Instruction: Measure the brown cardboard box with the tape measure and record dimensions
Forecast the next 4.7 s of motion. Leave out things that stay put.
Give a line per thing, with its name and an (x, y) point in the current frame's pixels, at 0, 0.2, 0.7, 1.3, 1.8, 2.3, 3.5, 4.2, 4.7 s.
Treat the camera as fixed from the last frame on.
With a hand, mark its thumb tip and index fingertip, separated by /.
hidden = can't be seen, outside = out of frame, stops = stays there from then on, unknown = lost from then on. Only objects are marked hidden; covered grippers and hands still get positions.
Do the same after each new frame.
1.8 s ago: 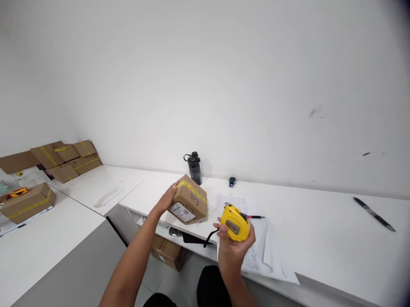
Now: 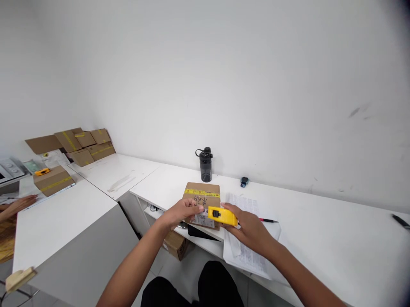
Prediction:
yellow tape measure: (222, 216) (235, 197) (238, 192) (240, 192) (237, 191) stops
left hand: (203, 208)/(195, 210) (189, 188)/(183, 194) (184, 186)/(180, 192) (188, 188)/(186, 193) (189, 187)/(187, 192) (189, 188)/(189, 195) (189, 188)/(187, 196) (188, 189)/(185, 195) unknown
right hand: (225, 222)/(219, 204) (236, 205)/(232, 184) (241, 198)/(234, 182) (243, 198)/(234, 181) (239, 196)/(231, 181) (238, 194)/(230, 178) (237, 192)/(230, 176) (237, 193)/(230, 179) (237, 194)/(230, 183)

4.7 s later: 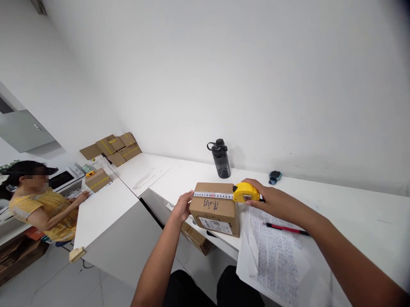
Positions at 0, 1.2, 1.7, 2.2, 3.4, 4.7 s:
brown cardboard box with yellow tape: hidden (217, 198) (214, 201) hidden (216, 210) (214, 207)

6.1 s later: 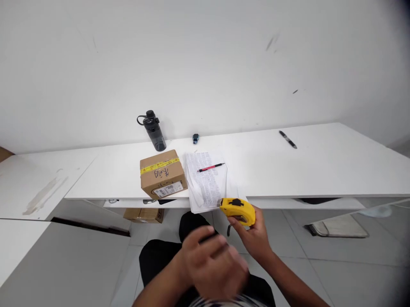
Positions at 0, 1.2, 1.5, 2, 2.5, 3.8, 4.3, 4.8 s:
yellow tape measure: (238, 211) (200, 177) stops
red and black pen: (211, 167) (232, 171) (228, 168) (229, 167) stops
left hand: (227, 251)/(226, 239) (203, 176)/(196, 172) (201, 175)/(195, 166) stops
right hand: (229, 217)/(240, 205) (216, 166)/(216, 170) (213, 167)/(222, 174) (215, 166)/(223, 174) (216, 165)/(224, 173) (217, 165)/(223, 173) (217, 165)/(227, 172) (218, 163)/(223, 172)

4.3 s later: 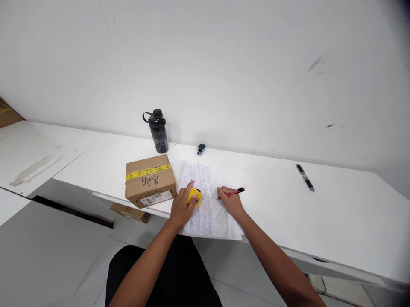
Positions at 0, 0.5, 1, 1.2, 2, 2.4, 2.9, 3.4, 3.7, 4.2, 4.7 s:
yellow tape measure: (195, 197) (194, 198) (194, 198) (194, 197) (192, 197) (193, 197) (199, 206) (164, 239) (152, 218) (179, 164) (175, 166)
red and black pen: (232, 194) (233, 194) (233, 193) (233, 194) (232, 194) (233, 194) (200, 184) stops
left hand: (193, 196)/(192, 182) (193, 196)/(191, 182) (194, 196)/(191, 182) (194, 197)/(191, 183) (194, 197)/(185, 186) (194, 197)/(188, 184) (201, 215)/(198, 207) (165, 256)/(148, 224) (123, 239)/(125, 229) (112, 182)/(112, 191) (120, 181)/(119, 188)
right hand: (217, 188)/(226, 198) (219, 186)/(221, 198) (218, 186)/(219, 197) (218, 186)/(219, 197) (217, 186)/(219, 197) (219, 185)/(216, 193) (218, 186)/(219, 174) (162, 249)/(169, 202) (147, 229)/(161, 186) (172, 162)/(184, 149) (168, 166)/(177, 152)

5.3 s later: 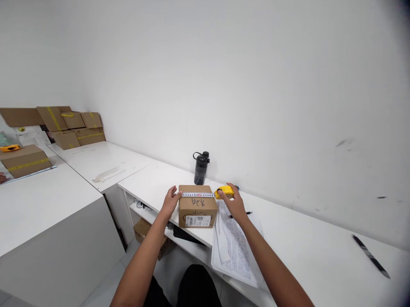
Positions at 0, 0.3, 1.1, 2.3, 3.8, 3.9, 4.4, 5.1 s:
yellow tape measure: (224, 192) (224, 192) (223, 192) (233, 228) (206, 228) (206, 227) (207, 213) (208, 216)
left hand: (182, 191)/(177, 186) (181, 190)/(177, 186) (184, 191)/(180, 187) (196, 213)/(196, 212) (198, 182)/(196, 185) (198, 182)/(196, 186) (198, 183)/(195, 188) (203, 183)/(201, 184)
right hand: (221, 191)/(226, 184) (220, 190)/(225, 185) (219, 190)/(224, 185) (225, 229)/(242, 222) (200, 228)/(211, 210) (199, 226)/(210, 208) (198, 213)/(209, 200) (199, 217)/(210, 202)

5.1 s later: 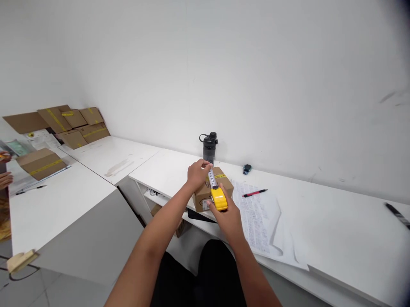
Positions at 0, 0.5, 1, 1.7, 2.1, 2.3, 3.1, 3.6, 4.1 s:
brown cardboard box with yellow tape: (213, 189) (209, 189) (206, 192) (203, 197) (203, 197) (203, 197) (204, 193) (204, 192) (206, 188)
yellow tape measure: (219, 199) (249, 209) (238, 209) (218, 176) (233, 172) (232, 173) stops
red and black pen: (255, 193) (255, 193) (255, 193) (255, 193) (255, 193) (255, 193) (255, 193) (255, 193) (263, 188)
left hand: (211, 166)/(210, 167) (210, 203)/(202, 177) unknown
right hand: (210, 201)/(220, 185) (240, 209)/(256, 202) (229, 208)/(240, 204) (218, 187)/(214, 172) (235, 178)/(236, 163) (234, 179)/(234, 164) (231, 181)/(232, 164) (252, 188)/(244, 177) (266, 193)/(262, 191)

